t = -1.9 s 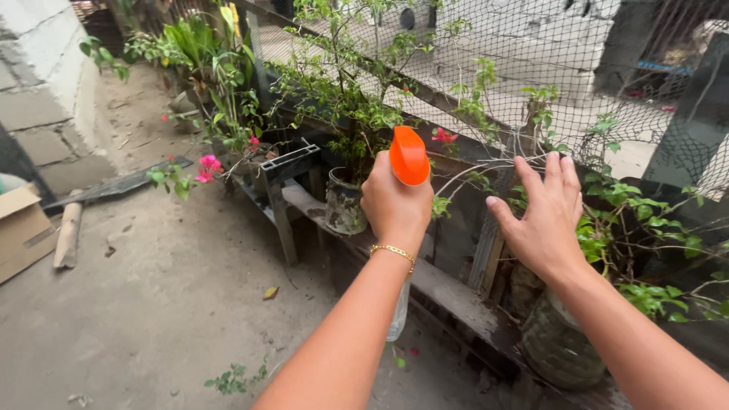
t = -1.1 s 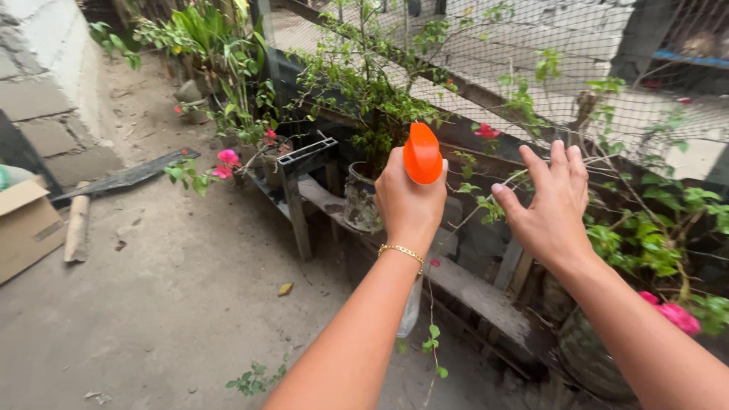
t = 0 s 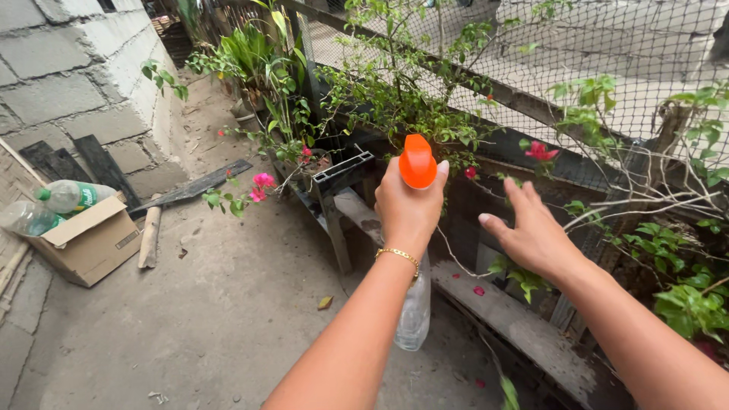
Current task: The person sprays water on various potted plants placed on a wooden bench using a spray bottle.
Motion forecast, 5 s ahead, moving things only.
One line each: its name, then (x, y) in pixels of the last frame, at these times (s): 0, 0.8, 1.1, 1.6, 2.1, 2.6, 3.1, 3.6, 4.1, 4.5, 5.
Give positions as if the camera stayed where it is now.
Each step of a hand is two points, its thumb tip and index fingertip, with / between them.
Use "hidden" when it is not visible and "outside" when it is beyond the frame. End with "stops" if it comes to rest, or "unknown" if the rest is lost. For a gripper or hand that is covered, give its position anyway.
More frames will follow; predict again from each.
clear spray bottle with orange nozzle: (415, 241) (378, 217) (368, 218) (347, 205) (340, 196) (364, 192) (386, 198) (388, 214) (382, 220) (386, 213) (403, 216)
left hand: (447, 165)/(421, 169) (408, 156)/(389, 152) (392, 160)/(379, 157) (372, 154)/(359, 149) (364, 143)/(359, 146) (379, 176)/(382, 137) (370, 160)/(362, 136) (365, 159)/(356, 138) (355, 162)/(344, 139) (357, 160)/(346, 137) (368, 159)/(357, 136)
right hand: (483, 219)/(513, 177) (444, 197)/(476, 152) (428, 205)/(458, 163) (392, 198)/(421, 157) (339, 195)/(363, 150) (366, 164)/(386, 142) (381, 152)/(393, 135) (382, 159)/(390, 152) (371, 162)/(379, 165) (380, 151)/(392, 146) (401, 152)/(410, 147)

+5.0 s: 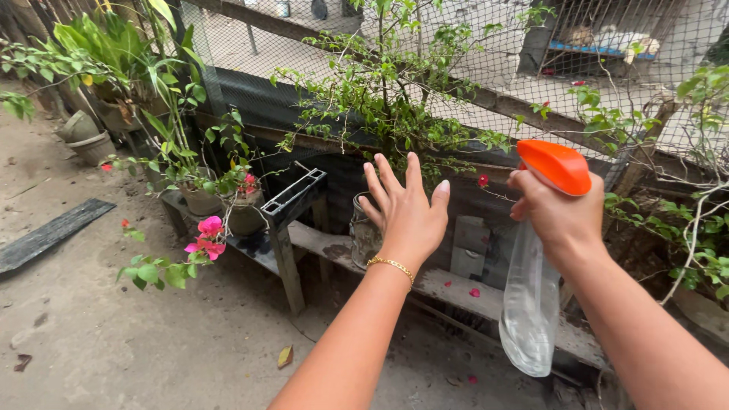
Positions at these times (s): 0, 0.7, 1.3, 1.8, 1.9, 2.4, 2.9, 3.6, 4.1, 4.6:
clear spray bottle with orange nozzle: (539, 256) (554, 259) (540, 245) (534, 229) (538, 228) (539, 231) (494, 214) (458, 221) (447, 213) (459, 210)
left hand: (445, 186)/(410, 156) (446, 188)/(413, 159) (437, 183)/(402, 155) (437, 181)/(399, 152) (439, 181)/(400, 153) (438, 176)/(400, 147) (406, 175)/(371, 147) (386, 173)/(357, 148) (374, 168)/(346, 144) (385, 168)/(357, 143)
right hand: (517, 175)/(520, 168) (540, 178)/(540, 175) (511, 171)/(515, 169) (503, 155)/(507, 146) (505, 154)/(506, 144) (506, 155)/(507, 151) (470, 158)/(474, 133) (438, 157)/(439, 141) (427, 146)/(432, 126) (441, 145)/(454, 114)

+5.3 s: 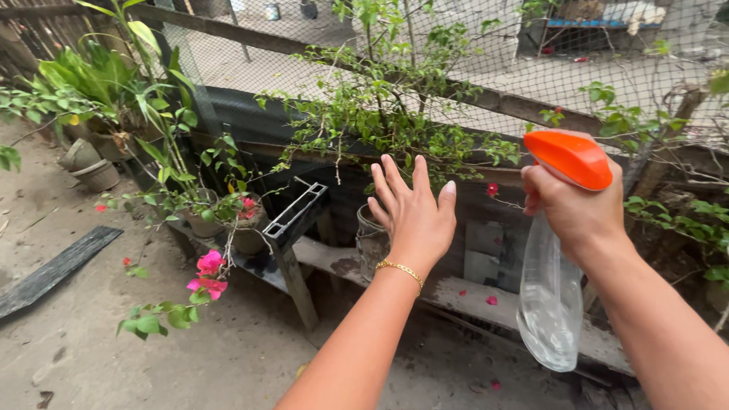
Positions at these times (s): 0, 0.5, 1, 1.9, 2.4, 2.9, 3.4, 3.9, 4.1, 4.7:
clear spray bottle with orange nozzle: (556, 249) (553, 253) (499, 249) (478, 247) (462, 247) (454, 258) (444, 267) (455, 290) (461, 284) (501, 295)
left hand: (451, 187)/(418, 159) (448, 188)/(413, 158) (404, 198)/(363, 168) (385, 207)/(346, 180) (372, 205)/(336, 179) (372, 205)/(339, 178) (371, 208)/(341, 179) (378, 216)/(353, 184) (386, 211)/(360, 179) (426, 212)/(399, 177)
right hand: (527, 169)/(535, 148) (524, 176)/(527, 157) (473, 178)/(474, 161) (446, 182)/(457, 149) (435, 179)/(445, 155) (425, 187)/(432, 173) (422, 195)/(435, 168) (440, 217)/(456, 187) (451, 210)/(469, 184) (491, 216)/(512, 180)

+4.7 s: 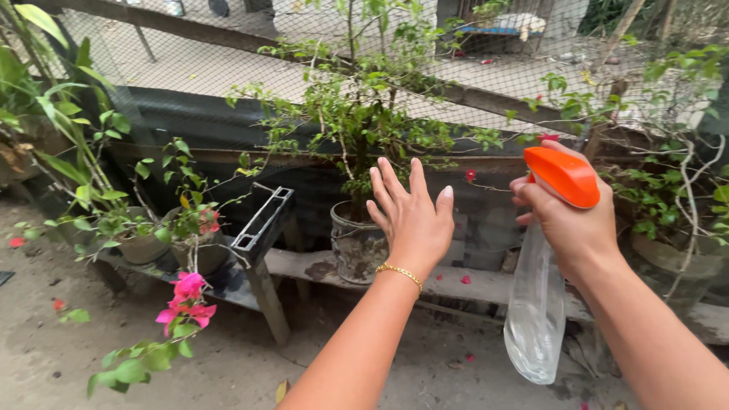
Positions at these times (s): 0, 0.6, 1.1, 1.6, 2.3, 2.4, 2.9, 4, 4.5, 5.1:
clear spray bottle with orange nozzle: (543, 263) (560, 256) (611, 275) (619, 263) (466, 268) (448, 267) (401, 262) (352, 269) (367, 251) (418, 241)
left hand: (448, 193)/(412, 161) (476, 191)/(438, 160) (532, 205)/(491, 164) (610, 258)/(596, 180) (491, 200)/(469, 191) (468, 194)/(449, 192) (420, 190)/(402, 182) (378, 200)/(348, 184) (387, 176)/(361, 171) (438, 163)/(413, 163)
right hand: (525, 186)/(538, 149) (539, 183)/(543, 155) (576, 197)/(585, 168) (599, 192)/(594, 180) (531, 216)/(523, 176) (533, 207)/(535, 175) (484, 216)/(500, 179) (427, 214)/(440, 179) (441, 192)/(453, 146) (504, 184)/(511, 148)

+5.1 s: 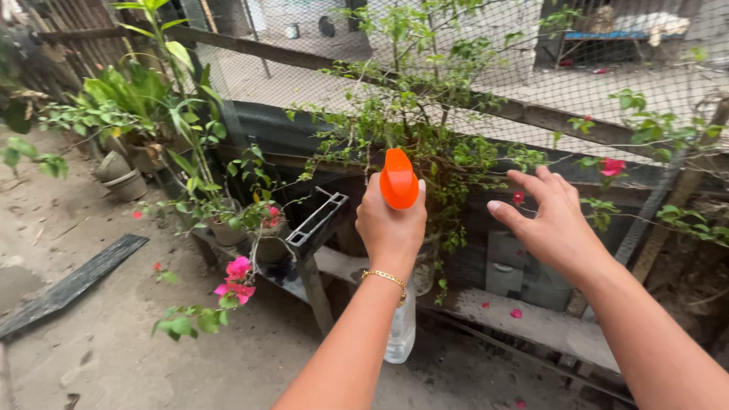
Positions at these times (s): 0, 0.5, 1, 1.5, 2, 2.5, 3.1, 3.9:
clear spray bottle with orange nozzle: (398, 254) (399, 235) (381, 239) (383, 245) (418, 246) (449, 245) (461, 250) (491, 236)
left hand: (423, 183)/(402, 182) (425, 171)/(403, 170) (410, 180)/(391, 178) (412, 182)/(391, 181) (450, 185)/(427, 186) (487, 187)/(459, 188) (498, 184)/(472, 188) (515, 223)/(484, 188)
right hand: (494, 209)/(513, 174) (490, 208)/(510, 166) (466, 208)/(484, 172) (464, 206)/(481, 172) (511, 211)/(531, 180) (537, 215)/(557, 183) (512, 235)/(520, 193) (492, 209)/(502, 168)

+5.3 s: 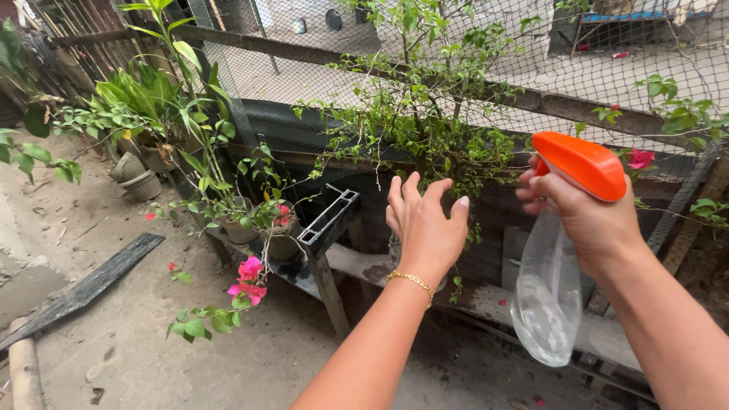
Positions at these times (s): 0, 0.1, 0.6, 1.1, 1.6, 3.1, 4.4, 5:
clear spray bottle with orange nozzle: (558, 247) (561, 252) (568, 274) (572, 288) (544, 278) (450, 264) (376, 256) (374, 248)
left hand: (465, 203)/(448, 186) (465, 203)/(448, 186) (458, 206)/(426, 170) (456, 222)/(423, 183) (442, 220)/(411, 181) (395, 203)/(371, 177) (355, 214)/(332, 166) (354, 217)/(331, 171)
right hand: (536, 180)/(536, 161) (533, 182)/(536, 168) (535, 195)/(531, 183) (528, 210)/(528, 197) (512, 199)/(510, 193) (434, 198)/(441, 187) (366, 197)/(374, 190) (368, 189)/(376, 179)

